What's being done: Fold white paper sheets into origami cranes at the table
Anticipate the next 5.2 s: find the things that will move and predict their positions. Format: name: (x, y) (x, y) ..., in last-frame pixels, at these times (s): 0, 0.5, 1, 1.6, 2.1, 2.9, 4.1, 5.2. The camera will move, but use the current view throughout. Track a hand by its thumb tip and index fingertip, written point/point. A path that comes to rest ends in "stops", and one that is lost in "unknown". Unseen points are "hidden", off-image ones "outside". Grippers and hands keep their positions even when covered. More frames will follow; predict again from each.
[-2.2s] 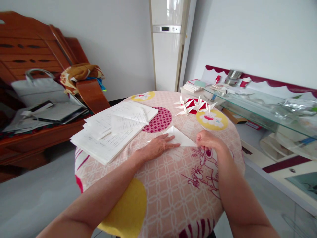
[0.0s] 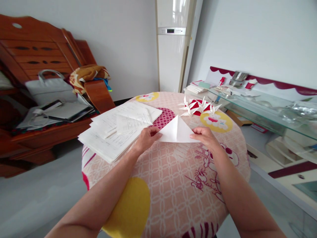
white square paper sheet: (178, 131) (176, 125) (179, 140) (177, 144) (180, 146) (181, 139) (184, 147) (182, 146)
left hand: (163, 135)/(161, 137) (162, 130)/(159, 130) unknown
right hand: (190, 136)/(190, 136) (193, 129)/(193, 129) (190, 135)/(191, 134) (188, 137)/(189, 137) (191, 135)/(189, 130) (190, 131)/(187, 121) (201, 151)/(199, 152) (199, 144)/(195, 140)

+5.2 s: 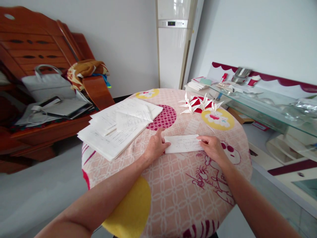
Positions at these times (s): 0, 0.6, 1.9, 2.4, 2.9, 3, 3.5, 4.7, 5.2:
left hand: (168, 143)/(166, 130) (169, 144)/(164, 128) (167, 143)/(169, 131) (174, 150)/(183, 149) (176, 154)/(188, 154) (176, 154)/(188, 154) (176, 154)/(187, 152) (168, 155)/(175, 156) (160, 136)/(167, 134)
right hand: (200, 142)/(196, 137) (201, 143)/(196, 141) (201, 143)/(196, 140) (201, 143)/(197, 140) (203, 134)/(199, 135) (201, 135)/(197, 136) (191, 151)/(189, 152) (199, 149)/(197, 145) (203, 138)/(202, 136)

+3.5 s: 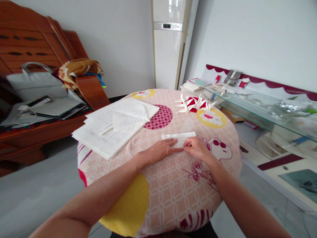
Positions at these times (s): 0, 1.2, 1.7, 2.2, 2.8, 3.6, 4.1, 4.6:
white square paper sheet: (179, 139) (180, 141) (180, 141) (176, 143) (173, 142) (183, 149) (184, 148) (181, 145)
left hand: (173, 152)/(184, 150) (165, 152)/(171, 154) (157, 134)/(164, 133) (163, 137)/(165, 128) (168, 136)/(170, 126) (169, 153)/(179, 147) (172, 153)/(175, 156) (166, 145)/(167, 136)
right hand: (187, 148)/(185, 150) (194, 146)/(193, 143) (198, 136)/(197, 134) (193, 136)/(192, 131) (184, 136)/(177, 132) (200, 144)/(197, 145) (202, 159)/(197, 160) unknown

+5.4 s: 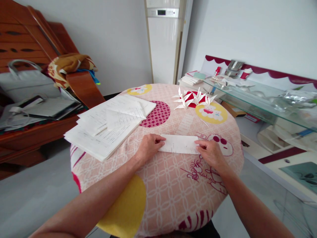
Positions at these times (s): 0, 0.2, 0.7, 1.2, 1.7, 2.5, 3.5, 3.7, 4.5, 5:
left hand: (162, 143)/(165, 140) (162, 143)/(165, 140) (162, 142)/(166, 139) (163, 142)/(166, 140) (164, 144)/(175, 140) (170, 151)/(185, 149) (170, 148)/(182, 145) (170, 147)/(182, 144) (168, 153)/(177, 150) (154, 153)/(160, 152)
right hand: (198, 147)/(194, 142) (198, 147)/(195, 142) (199, 147)/(195, 142) (199, 147)/(194, 142) (199, 147)/(195, 142) (203, 144)/(199, 145) (188, 151)/(187, 147) (202, 152)/(198, 151) (192, 153)/(185, 153) (191, 152)/(184, 153)

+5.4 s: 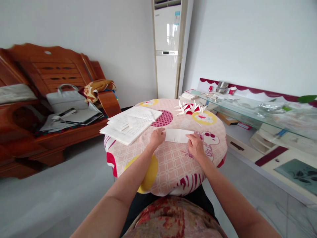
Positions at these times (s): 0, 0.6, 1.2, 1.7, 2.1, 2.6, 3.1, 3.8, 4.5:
left hand: (162, 134)/(165, 130) (165, 137)/(167, 128) (165, 134)/(167, 124) (171, 134)/(172, 126) (167, 132)/(162, 122) (166, 133)/(164, 128) (165, 132)/(164, 131) (164, 131)/(166, 131) (169, 132)/(170, 133)
right hand: (190, 140)/(184, 135) (185, 132)/(180, 129) (190, 126)/(190, 123) unknown

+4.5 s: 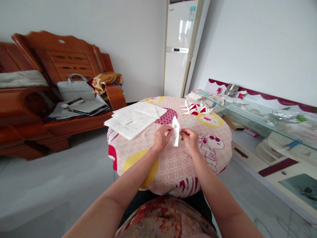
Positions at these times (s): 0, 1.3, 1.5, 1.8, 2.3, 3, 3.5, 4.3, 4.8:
white square paper sheet: (176, 132) (175, 136) (175, 136) (176, 134) (177, 135) (177, 138) (177, 138) (176, 143) (176, 144)
left hand: (173, 131)/(174, 132) (175, 130)/(174, 132) (175, 131)/(174, 132) (175, 131)/(175, 132) (175, 131)/(175, 131) (176, 130)/(175, 128) (178, 130)/(177, 131) (178, 136)/(179, 132) (172, 137)/(176, 132)

